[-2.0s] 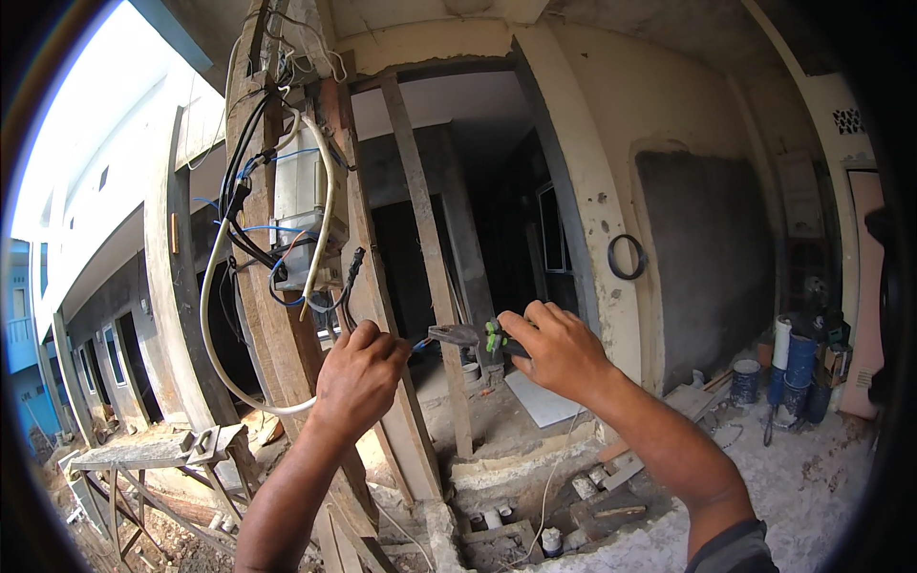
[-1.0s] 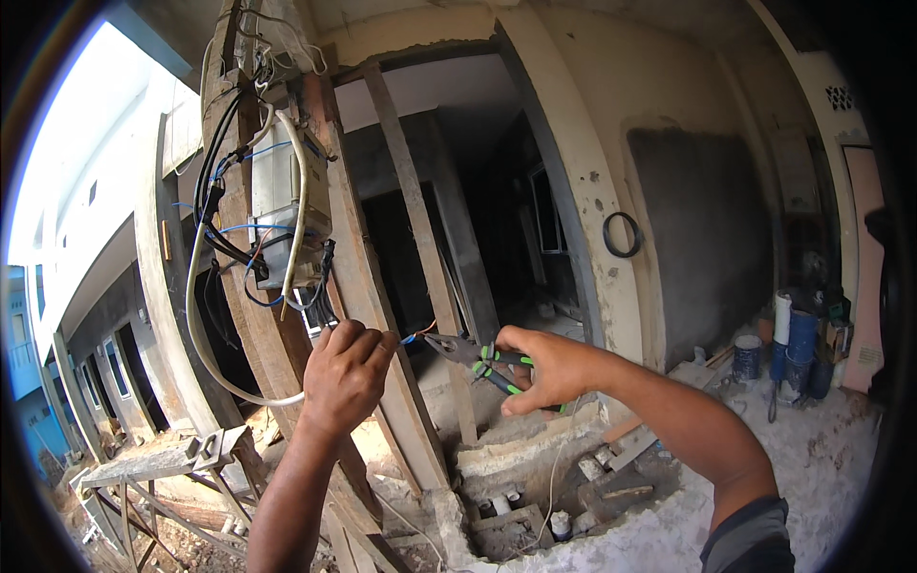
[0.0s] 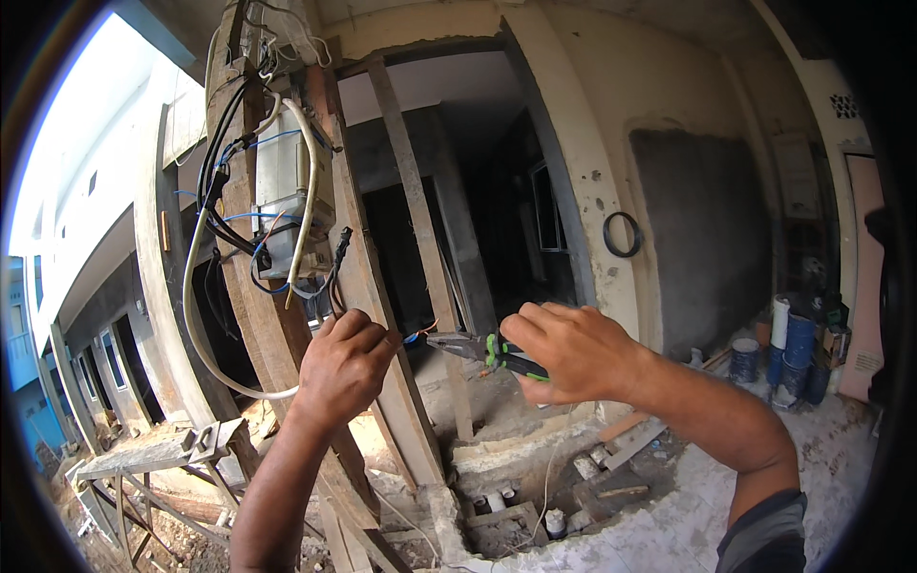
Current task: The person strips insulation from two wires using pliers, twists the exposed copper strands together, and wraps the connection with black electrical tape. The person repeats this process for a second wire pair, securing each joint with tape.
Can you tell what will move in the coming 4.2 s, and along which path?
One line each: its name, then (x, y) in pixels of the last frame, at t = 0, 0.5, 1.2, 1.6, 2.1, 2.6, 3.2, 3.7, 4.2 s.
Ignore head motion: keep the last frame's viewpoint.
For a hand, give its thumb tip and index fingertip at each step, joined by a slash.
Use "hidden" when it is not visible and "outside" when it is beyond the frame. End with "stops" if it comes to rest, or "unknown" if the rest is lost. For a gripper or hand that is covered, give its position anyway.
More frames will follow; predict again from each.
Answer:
green and black pliers: (489, 350) (490, 315) (505, 341) (482, 339) (501, 377) (490, 340) (484, 339) (487, 348) (492, 318)
right hand: (530, 376)/(515, 338) (523, 329)/(527, 312) (524, 363)/(507, 324) (505, 354)/(488, 313) (517, 378)/(528, 394) (507, 355)/(489, 316) (505, 346)/(485, 311) (535, 371)/(510, 333) (523, 330)/(503, 288)

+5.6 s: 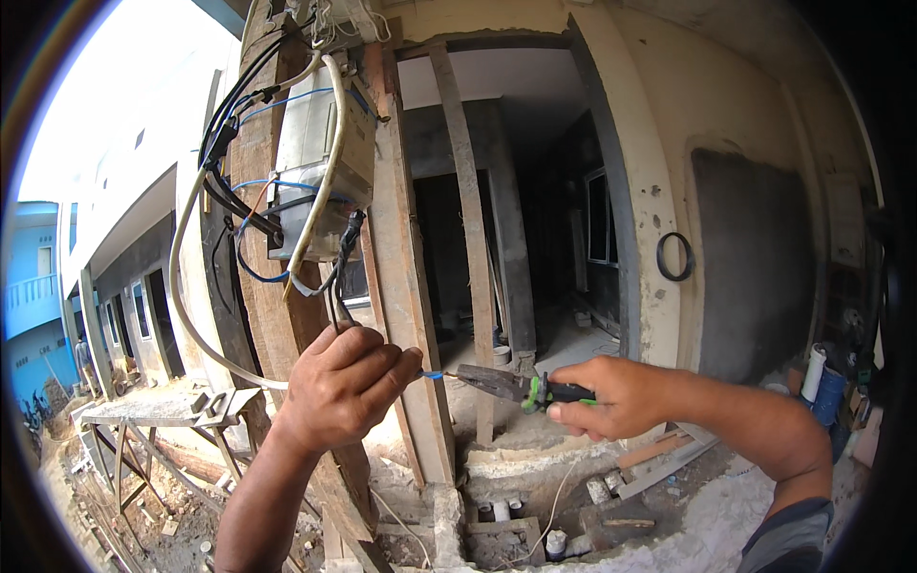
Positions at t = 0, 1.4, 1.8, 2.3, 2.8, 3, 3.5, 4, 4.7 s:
green and black pliers: (527, 390) (491, 411) (501, 448) (522, 400) (521, 431) (495, 454) (443, 442) (454, 455) (437, 442)
cable bunch with stripped blue wires: (431, 374) (441, 358) (435, 379) (433, 370) (430, 377) (424, 372) (421, 348) (397, 348) (390, 338)
left hand: (404, 374)/(415, 353) (414, 364)/(421, 341) (404, 380)/(421, 355) (405, 374)/(416, 353) (405, 373)/(418, 354) (404, 366)/(413, 343) (401, 362)/(411, 326) (354, 310)/(376, 307) (293, 297)/(288, 286)
right hand: (552, 412)/(552, 413) (480, 442)/(474, 418) (524, 488)/(488, 491) (545, 437)/(542, 383) (551, 475)/(521, 452) (542, 513)/(475, 501) (482, 533)/(406, 490) (480, 537)/(410, 503) (455, 533)/(386, 491)

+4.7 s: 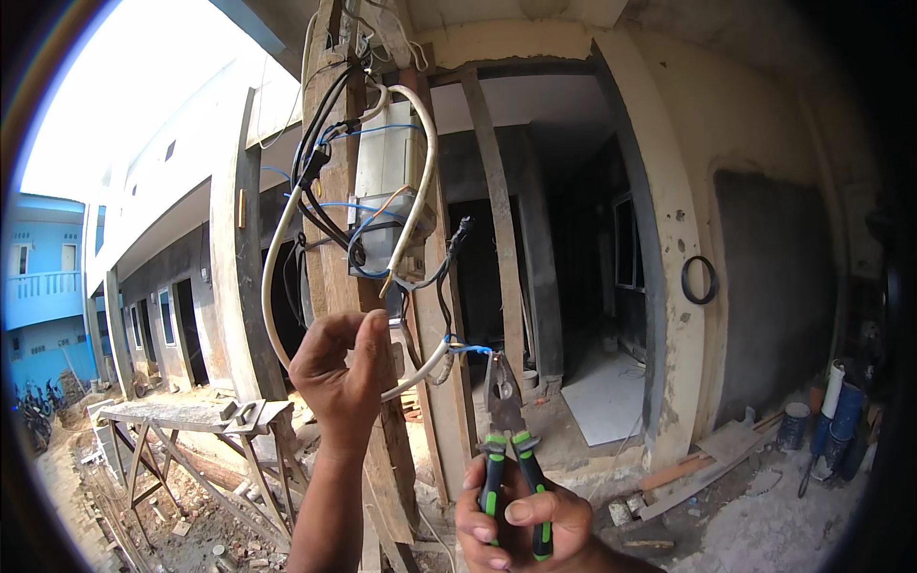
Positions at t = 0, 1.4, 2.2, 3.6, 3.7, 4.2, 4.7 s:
green and black pliers: (507, 433) (504, 416) (511, 422) (593, 345) (593, 350) (591, 340) (585, 333)
cable bunch with stripped blue wires: (461, 348) (478, 336) (489, 334) stops
left hand: (376, 309)/(369, 300) (474, 353)/(454, 325) (472, 345)/(466, 327) (472, 343)/(471, 326) stops
right hand: (521, 511)/(460, 478) (522, 495)/(462, 461) (531, 490)/(463, 463) (633, 378)/(613, 298) (637, 380)/(611, 300) (626, 370)/(610, 316) (624, 363)/(612, 335)

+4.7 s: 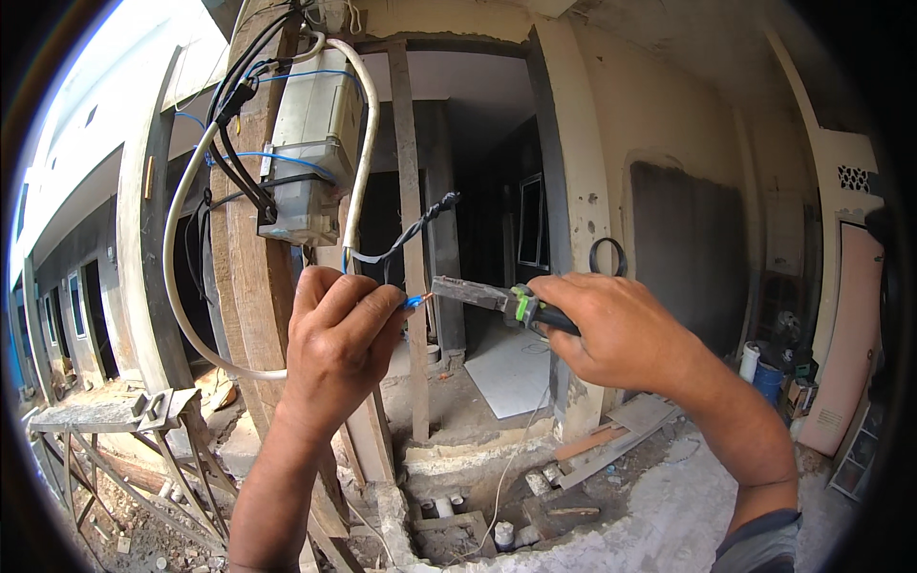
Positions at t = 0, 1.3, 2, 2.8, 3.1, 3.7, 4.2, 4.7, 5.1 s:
green and black pliers: (516, 302) (514, 275) (524, 322) (525, 317) (550, 315) (528, 327) (500, 322) (491, 319) (499, 327)
right hand: (559, 333)/(544, 304) (543, 289)/(533, 265) (553, 350)/(529, 306) (568, 337)/(542, 286) (574, 354)/(556, 307) (562, 351)/(537, 305) (507, 354)/(500, 294) (502, 353)/(512, 334) (505, 365)/(518, 387)

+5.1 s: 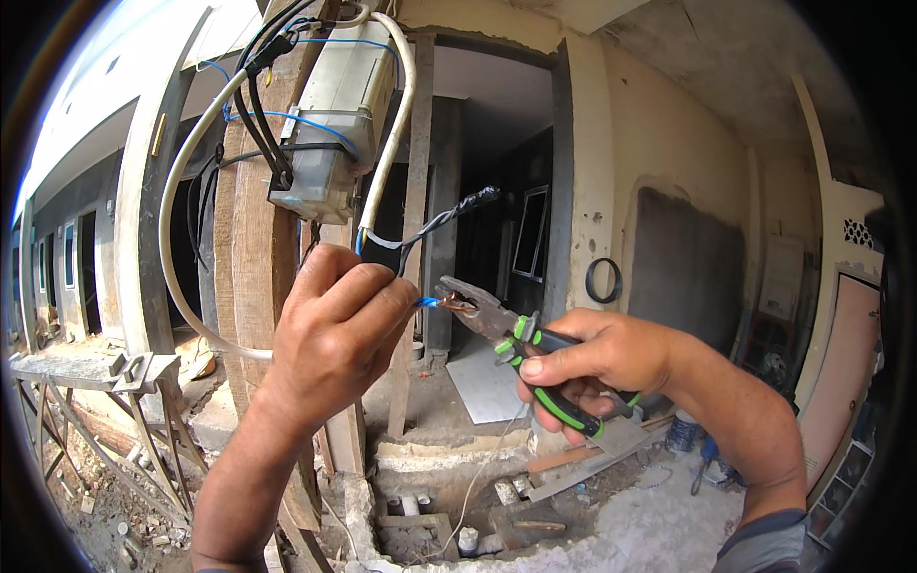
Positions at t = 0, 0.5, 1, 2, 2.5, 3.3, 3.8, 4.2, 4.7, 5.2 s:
green and black pliers: (513, 332) (577, 279) (532, 270) (546, 294) (507, 372) (570, 339) (556, 328) (557, 324) (546, 356) (471, 431)
right hand: (516, 372)/(523, 396) (609, 302)/(581, 228) (603, 253)/(529, 190) (611, 296)/(558, 284) (543, 423)/(488, 417) (602, 376)/(576, 288) (600, 349)/(572, 271) (600, 347)/(572, 266) (550, 391)/(548, 380) (499, 451)/(451, 492)

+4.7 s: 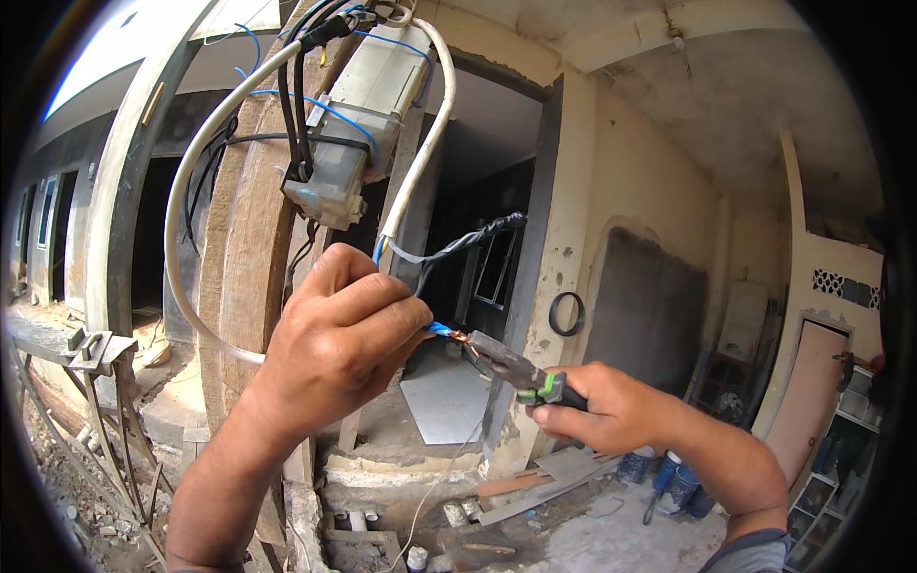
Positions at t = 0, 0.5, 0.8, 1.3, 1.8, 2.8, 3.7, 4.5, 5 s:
green and black pliers: (536, 382) (468, 451) (490, 441) (534, 376) (512, 414) (505, 415) (494, 435) (483, 438) (501, 403)
left hand: (416, 329)/(421, 312) (412, 335)/(421, 314) (410, 333)/(418, 312) (411, 332)/(423, 314) (414, 331)/(427, 310) (420, 325)/(434, 303) stops
right hand: (540, 416)/(536, 405) (495, 472)/(447, 511) (485, 468)/(458, 438) (552, 403)/(542, 336) (536, 471)/(498, 446) (507, 457)/(496, 414) (525, 499)/(483, 487) (484, 479)/(460, 439) (513, 439)/(503, 386)

